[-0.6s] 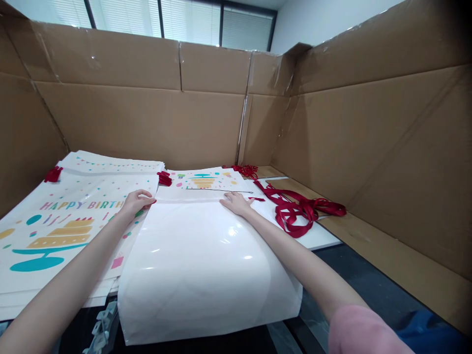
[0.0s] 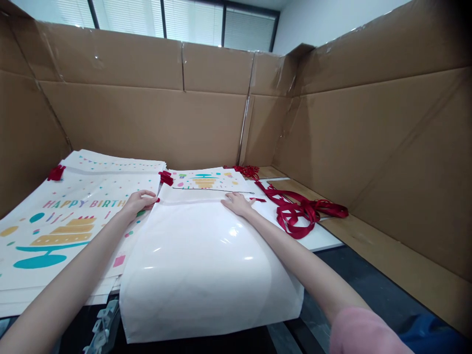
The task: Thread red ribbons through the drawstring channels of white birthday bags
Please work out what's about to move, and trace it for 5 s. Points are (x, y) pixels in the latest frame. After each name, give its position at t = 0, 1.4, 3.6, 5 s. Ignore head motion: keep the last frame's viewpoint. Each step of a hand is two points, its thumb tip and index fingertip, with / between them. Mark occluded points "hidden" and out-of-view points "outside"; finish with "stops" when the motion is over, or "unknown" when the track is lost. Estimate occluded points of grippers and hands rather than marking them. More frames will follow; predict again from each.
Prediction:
right hand: (223, 200)/(226, 196) (257, 193)/(259, 194) (255, 197)/(261, 192) (258, 197)/(260, 195)

